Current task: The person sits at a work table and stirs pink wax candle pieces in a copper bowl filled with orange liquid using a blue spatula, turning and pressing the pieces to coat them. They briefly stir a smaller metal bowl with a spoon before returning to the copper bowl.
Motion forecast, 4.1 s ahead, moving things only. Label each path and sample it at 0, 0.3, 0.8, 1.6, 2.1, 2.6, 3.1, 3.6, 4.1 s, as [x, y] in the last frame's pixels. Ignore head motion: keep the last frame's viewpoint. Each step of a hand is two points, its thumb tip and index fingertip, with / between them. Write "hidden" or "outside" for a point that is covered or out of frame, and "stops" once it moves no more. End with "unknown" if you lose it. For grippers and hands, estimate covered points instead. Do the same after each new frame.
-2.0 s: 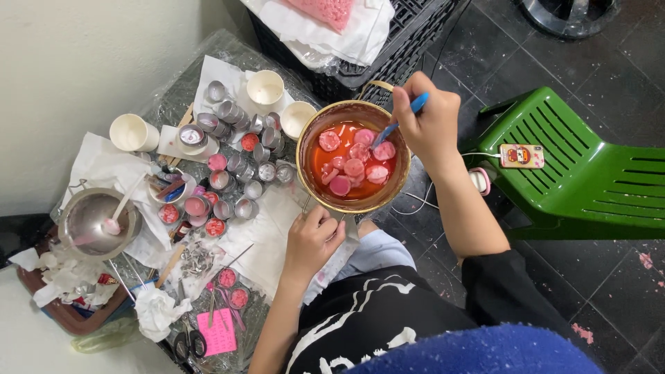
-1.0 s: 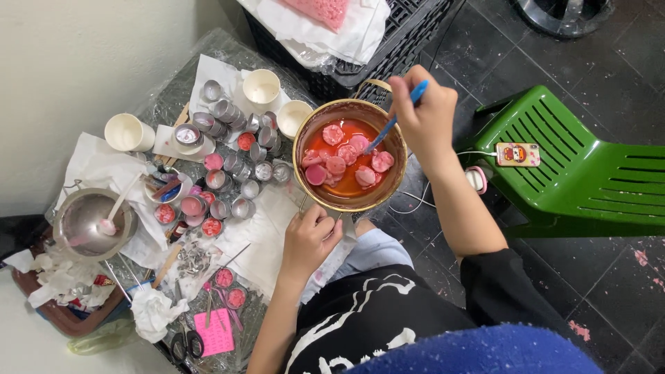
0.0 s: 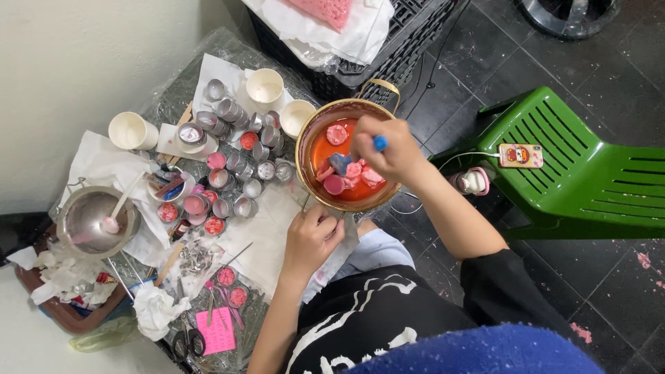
blue spatula: [359, 154] [347, 158] [354, 154] [345, 133] [351, 158] [362, 166] [342, 150] [402, 132] [380, 133]
smooth bright pink wax disc: [334, 184] [319, 173] [318, 169] [313, 159] [326, 185] [317, 173] [313, 168] [323, 169] [312, 161]
right hand: [360, 133]/[362, 146] [333, 161]/[347, 159] [346, 135]/[351, 145] [329, 110]/[342, 117] [349, 140]/[355, 152] [367, 145]/[366, 158] [335, 121]/[341, 132] [413, 104]/[406, 125] [385, 113]/[386, 126]

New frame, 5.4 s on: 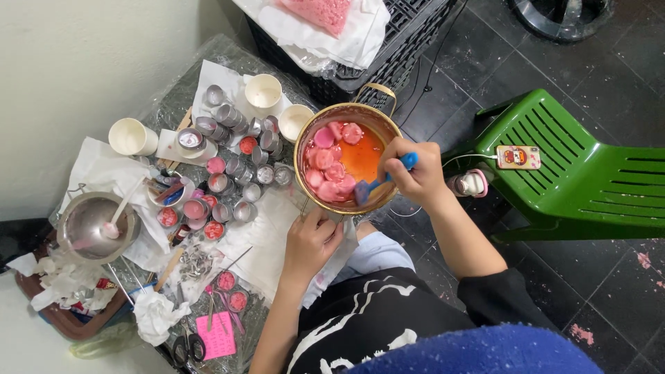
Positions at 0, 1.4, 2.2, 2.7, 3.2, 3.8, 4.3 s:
blue spatula: [386, 178] [408, 134] [385, 139] [420, 149] [383, 122] [325, 140] [327, 139]
smooth bright pink wax disc: [324, 137] [380, 153] [331, 186] [315, 175] [319, 148] [311, 169] [310, 167]
right hand: [386, 159]/[387, 171] [413, 124]/[412, 127] [391, 148]/[399, 135] [417, 143]/[422, 139] [383, 118]/[392, 114] [325, 142]/[329, 136] [330, 143]/[329, 133]

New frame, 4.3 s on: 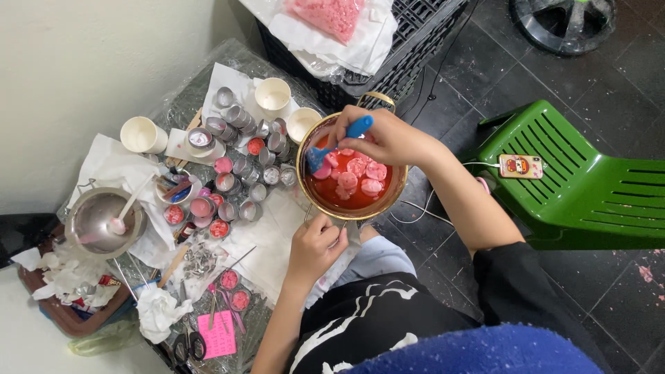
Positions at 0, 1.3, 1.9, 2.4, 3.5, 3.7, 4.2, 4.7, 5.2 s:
blue spatula: [339, 142] [406, 133] [403, 169] [374, 187] [360, 131] [375, 131] [338, 146] [356, 155] [416, 157]
smooth bright pink wax disc: [321, 169] [327, 154] [329, 152] [331, 147] [340, 143] [341, 143] [346, 141] [350, 139] [339, 143]
right hand: [341, 146]/[341, 137] [404, 124]/[413, 121] [394, 149]/[406, 154] [357, 168]/[374, 175] [358, 106]/[353, 117] [380, 114]/[385, 115] [340, 146]/[342, 138] [358, 148]/[360, 148] [428, 143]/[425, 156]

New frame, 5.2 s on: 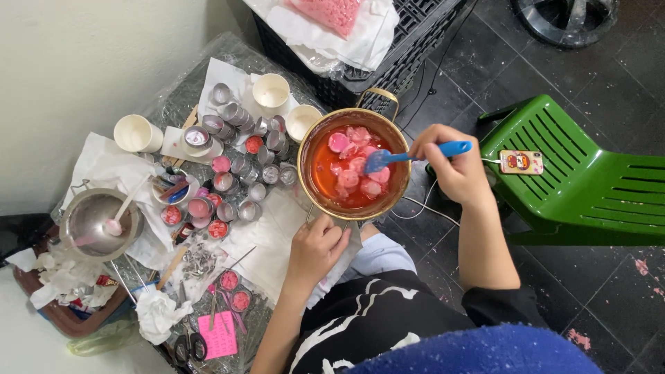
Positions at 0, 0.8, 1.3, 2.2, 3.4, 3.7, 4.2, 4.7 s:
blue spatula: [417, 156] [416, 165] [413, 159] [403, 147] [401, 167] [381, 171] [357, 185] [341, 185]
smooth bright pink wax disc: [339, 142] [324, 147] [316, 165] [327, 175] [332, 185] [332, 186] [337, 192] hidden
right hand: [428, 141]/[425, 155] [419, 150]/[414, 160] [419, 148]/[417, 153] [409, 137]/[404, 141] [403, 158]/[400, 164] [388, 158]/[385, 161] [356, 189]/[353, 181] [340, 196]/[335, 180]

